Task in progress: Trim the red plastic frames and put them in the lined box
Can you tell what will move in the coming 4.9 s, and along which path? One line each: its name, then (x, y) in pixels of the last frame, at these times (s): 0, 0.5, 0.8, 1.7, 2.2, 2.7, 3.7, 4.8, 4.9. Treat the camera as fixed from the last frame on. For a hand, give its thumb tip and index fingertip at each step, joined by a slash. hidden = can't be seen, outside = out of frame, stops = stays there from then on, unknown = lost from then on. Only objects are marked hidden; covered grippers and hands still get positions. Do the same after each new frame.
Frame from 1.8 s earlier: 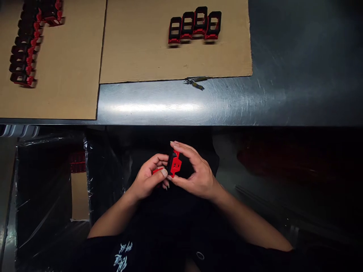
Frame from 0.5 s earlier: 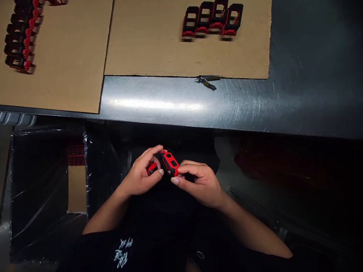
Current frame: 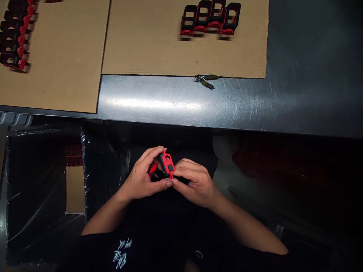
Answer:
red and black plastic frame: (167, 164) (168, 167) (168, 169) (170, 171) (172, 171) (170, 169) (169, 169) (174, 175) (174, 174)
red and black plastic frame: (153, 169) (156, 172) (157, 173) (159, 174) (161, 176) (158, 174) (158, 174) (162, 180) (161, 180)
left hand: (172, 182)/(165, 147) (173, 179)/(167, 149) (172, 180)/(168, 151) (176, 180)/(171, 154) (176, 179)/(173, 154) (174, 180)/(169, 150) (169, 178)/(168, 150) (182, 191)/(160, 163) (184, 197)/(158, 159)
right hand: (168, 178)/(166, 178) (168, 177)/(164, 179) (171, 178)/(166, 180) (176, 168)/(175, 178) (177, 164)/(178, 178) (182, 161)/(171, 169) (176, 168)/(170, 172) (179, 172)/(170, 164) (178, 171)/(169, 165)

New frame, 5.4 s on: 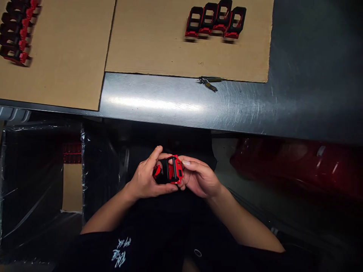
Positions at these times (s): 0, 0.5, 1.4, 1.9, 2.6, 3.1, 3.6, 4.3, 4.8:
red and black plastic frame: (175, 171) (172, 170) (165, 164) (170, 165) (178, 175) (174, 175) (173, 174) (171, 173) (154, 164)
red and black plastic frame: (159, 172) (159, 174) (152, 171) (157, 169) (162, 177) (158, 176) (157, 176) (155, 174) (143, 170)
small cutting nippers: (209, 82) (209, 82) (209, 82) (212, 89) (194, 185) (190, 187) (189, 187) (184, 186) (206, 136)
left hand: (178, 191)/(163, 144) (171, 182)/(172, 153) (165, 185)/(163, 149) (169, 186)/(169, 150) (182, 197)/(180, 155) (178, 195)/(174, 153) (176, 194)/(172, 153) (175, 196)/(172, 152) (165, 186)/(150, 150)
right hand: (181, 161)/(172, 164) (174, 164)/(167, 166) (210, 99)/(228, 74) (207, 96)/(215, 87) (192, 191)/(188, 192) (187, 191)/(185, 193) (184, 193)/(180, 193) (182, 192)/(176, 192) (200, 144)/(215, 130)

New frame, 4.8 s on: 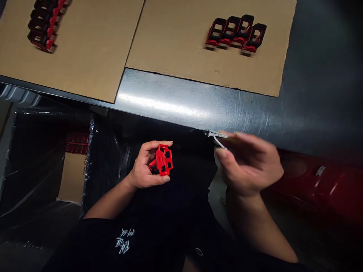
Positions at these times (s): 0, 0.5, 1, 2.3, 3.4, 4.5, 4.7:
red and black plastic frame: (164, 160) (168, 166) (171, 167) (178, 178) stops
red and black plastic frame: (153, 164) (155, 169) (159, 171) hidden hidden (165, 179) (166, 180)
small cutting nippers: (217, 138) (217, 93) stops
left hand: (171, 182)/(162, 145) (176, 184)/(162, 153) (176, 182)/(167, 156) (181, 186)/(183, 173) (180, 190)/(182, 171) (181, 189)/(182, 158) (180, 187)/(184, 160)
right hand: (210, 146)/(227, 133) (222, 110)/(228, 102) (182, 170)/(174, 162) (180, 175)/(174, 176) (185, 177)/(176, 182) (182, 172)/(179, 180) (182, 173)/(180, 183)

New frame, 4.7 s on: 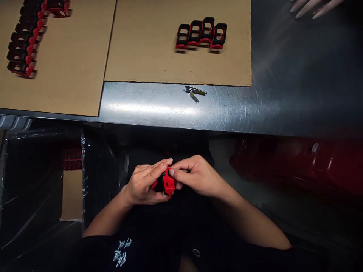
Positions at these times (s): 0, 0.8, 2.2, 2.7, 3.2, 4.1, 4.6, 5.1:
red and black plastic frame: (168, 182) (168, 185) (167, 189) (167, 189) (167, 189) (160, 177) (160, 170) (162, 167)
red and black plastic frame: (156, 184) (155, 186) (154, 188) (153, 187) (154, 187) (150, 182) (151, 176) (151, 174)
left hand: (173, 188)/(168, 162) (170, 190)/(172, 164) (167, 196)/(173, 167) (167, 197)/(174, 166) (167, 197)/(174, 167) (170, 201)/(156, 162) (170, 190)/(155, 157) (168, 185)/(155, 156)
right hand: (173, 174)/(172, 185) (175, 178)/(175, 190) (174, 182)/(172, 193) (175, 183)/(173, 194) (171, 180)/(173, 192) (169, 193)/(165, 184) (163, 189)/(163, 179) (166, 180)/(165, 172)

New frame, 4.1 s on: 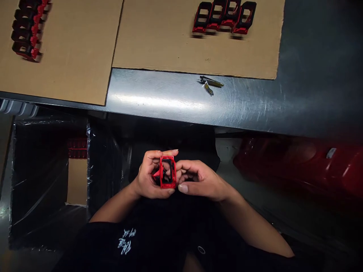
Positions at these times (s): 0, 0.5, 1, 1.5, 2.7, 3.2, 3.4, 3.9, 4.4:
red and black plastic frame: (167, 172) (167, 165) (170, 161) (156, 167) hidden hidden hidden hidden hidden
red and black plastic frame: (156, 175) (157, 170) (157, 168) (141, 167) hidden hidden hidden (93, 158) (163, 153)
left hand: (176, 196)/(163, 156) (176, 185)/(163, 151) (174, 180)/(162, 150) (153, 176)/(154, 160) unknown
right hand: (176, 188)/(172, 178) (170, 184)/(169, 173) (173, 175)/(172, 167) (158, 168)/(156, 156) (160, 154)/(162, 149) (159, 154)/(161, 151) (159, 153)/(158, 151) (147, 168)/(145, 160) (157, 171)/(161, 157)

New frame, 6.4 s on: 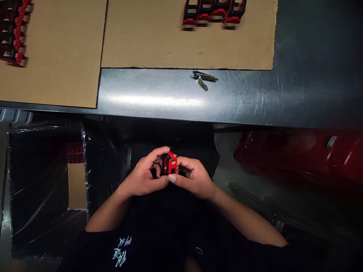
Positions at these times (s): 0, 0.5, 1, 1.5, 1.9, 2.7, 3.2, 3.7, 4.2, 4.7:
red and black plastic frame: (171, 165) (167, 163) (165, 158) (166, 162) (168, 163) (169, 160) (171, 162) (170, 164) (171, 162) (164, 161)
left hand: (169, 178)/(170, 149) (167, 175)/(170, 145) (166, 171)/(159, 140) (176, 174)/(164, 143) (173, 171)/(167, 144) (172, 169)/(167, 144) (171, 167)/(162, 158) (179, 182)/(154, 142) (174, 176)/(167, 145) (168, 173)/(162, 145)
right hand: (166, 177)/(168, 176) (177, 161)/(171, 169) (168, 174)/(166, 170) (166, 174)/(163, 173) (179, 162)/(171, 162) (168, 171)/(171, 154) (172, 168)/(168, 158) (174, 161)/(168, 159) (173, 160)/(168, 157) (179, 144)/(177, 138)

